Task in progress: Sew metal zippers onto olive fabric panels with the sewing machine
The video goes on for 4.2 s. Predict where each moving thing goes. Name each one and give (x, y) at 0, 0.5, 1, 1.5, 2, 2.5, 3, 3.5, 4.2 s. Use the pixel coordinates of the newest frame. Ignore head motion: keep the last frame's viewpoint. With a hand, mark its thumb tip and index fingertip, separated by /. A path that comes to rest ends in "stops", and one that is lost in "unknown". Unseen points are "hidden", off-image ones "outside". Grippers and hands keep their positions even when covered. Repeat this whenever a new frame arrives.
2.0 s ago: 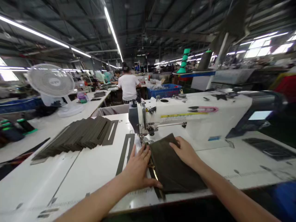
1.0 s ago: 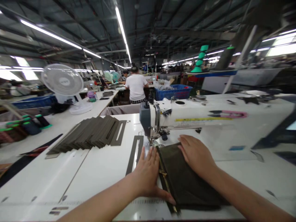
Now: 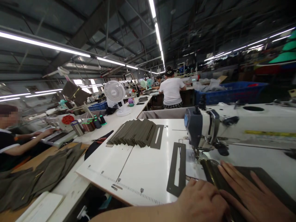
olive fabric panel with metal zipper: (245, 191) (250, 210) (257, 211) (253, 214) (254, 209) (257, 198) (256, 198) (254, 194) (244, 179)
slotted olive strip: (178, 168) (184, 190) (191, 203) (192, 192) (211, 198) (207, 191) (207, 189) (209, 189) (208, 179)
left hand: outside/(221, 208) outside/(188, 187) (181, 219)/(194, 195) (182, 165)/(191, 162) (197, 171)/(205, 170) (196, 170)/(203, 166) (196, 172)/(204, 167) (196, 173)/(204, 168) (197, 164)/(204, 161)
right hand: (226, 195)/(216, 172) (227, 187)/(212, 167) (225, 184)/(211, 167) (219, 189)/(206, 169) (225, 191)/(206, 167) (210, 184)/(199, 162) (215, 184)/(205, 163) (218, 185)/(202, 163) (218, 179)/(203, 158)

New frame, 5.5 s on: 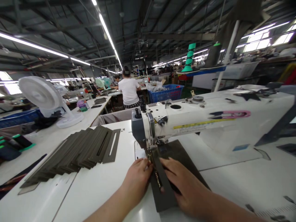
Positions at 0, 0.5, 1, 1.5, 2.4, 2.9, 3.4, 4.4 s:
olive fabric panel with metal zipper: (178, 168) (182, 174) (179, 165) (176, 157) (175, 155) (177, 156) (179, 158) (174, 153)
slotted olive strip: (158, 176) (158, 177) (156, 167) (155, 162) (155, 163) (156, 162) (155, 161) (155, 159)
left hand: (149, 172)/(155, 166) (152, 184)/(158, 178) (152, 170)/(156, 168) (147, 174)/(154, 163) (153, 178)/(156, 183) (153, 178)/(155, 184) (154, 182)/(156, 186) (152, 167)/(155, 167)
right hand: (164, 187)/(156, 172) (168, 209)/(160, 209) (164, 189)/(157, 192) (162, 175)/(156, 171) (158, 155)/(157, 159) (159, 150)/(158, 154) (160, 150)/(159, 153) (162, 168)/(154, 172)

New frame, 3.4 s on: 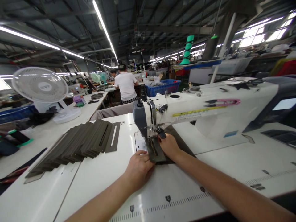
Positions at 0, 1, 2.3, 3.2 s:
olive fabric panel with metal zipper: (177, 144) (172, 140) (171, 134) (172, 134)
slotted olive strip: (155, 148) (155, 146) (150, 143) (151, 144)
left hand: (155, 165)/(156, 168) (152, 153)/(155, 153) (149, 145)/(151, 147) (149, 146)/(150, 147)
right hand: (159, 139)/(158, 142) (161, 154)/(154, 157) (156, 140)/(151, 145) (156, 144)/(153, 145)

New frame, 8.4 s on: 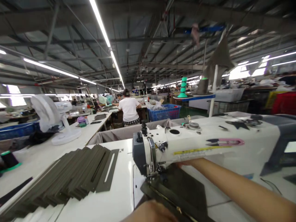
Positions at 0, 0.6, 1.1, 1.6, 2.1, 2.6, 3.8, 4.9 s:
olive fabric panel with metal zipper: hidden (177, 209) outside outside outside outside (180, 220) outside
slotted olive strip: hidden (169, 187) (170, 188) (177, 185) (180, 182) (178, 179) (178, 176) outside

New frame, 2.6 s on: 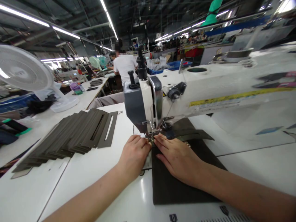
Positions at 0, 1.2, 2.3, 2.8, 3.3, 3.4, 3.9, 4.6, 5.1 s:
olive fabric panel with metal zipper: (183, 173) (178, 168) (155, 208) (186, 146) (184, 180) (182, 174) (180, 167) (179, 169) (184, 171)
slotted olive strip: (180, 135) (181, 132) (170, 189) (180, 141) (160, 184) (159, 179) (157, 169) (156, 177) (160, 180)
left hand: (150, 148)/(151, 148) (147, 145)/(148, 148) (154, 166)/(160, 168) (146, 144)/(146, 146) (145, 181)/(157, 180) (147, 175)/(158, 168) (149, 163)/(156, 159) (146, 158)/(154, 152) (152, 158)/(157, 153)
right hand: (159, 154)/(153, 142) (158, 149)/(151, 142) (181, 193)/(187, 209) (167, 178)/(170, 168) (172, 142)/(167, 132) (173, 143)/(167, 132) (180, 134)/(177, 135) (161, 157)/(153, 144) (162, 158)/(153, 143)

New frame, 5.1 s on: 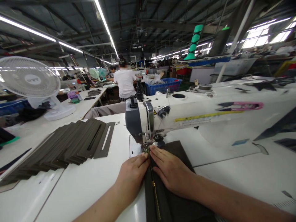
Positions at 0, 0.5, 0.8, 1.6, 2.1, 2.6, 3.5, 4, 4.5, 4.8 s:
olive fabric panel with metal zipper: (176, 179) (178, 176) (176, 176) (177, 170) (171, 157) (169, 149) (171, 147) (172, 149) (168, 151) (169, 151)
slotted olive strip: (155, 188) (156, 186) (154, 186) (156, 179) (152, 163) (151, 158) (151, 158) (151, 160) (150, 158) (150, 158)
left hand: (148, 167)/(152, 162) (147, 162)/(151, 159) (142, 175)/(151, 169) (148, 172)/(152, 169) (147, 162)/(151, 159) (142, 162)/(148, 159) (152, 177)/(154, 178) (148, 176)/(151, 179) (146, 175)/(151, 169) (147, 173)/(152, 167)
right hand: (157, 167)/(149, 153) (156, 163)/(149, 154) outside/(155, 204) (169, 205)/(155, 196) (160, 178)/(150, 175) (156, 166)/(150, 164) (151, 147)/(151, 149) (153, 149)/(152, 149) (158, 182)/(148, 162) (156, 180)/(148, 160)

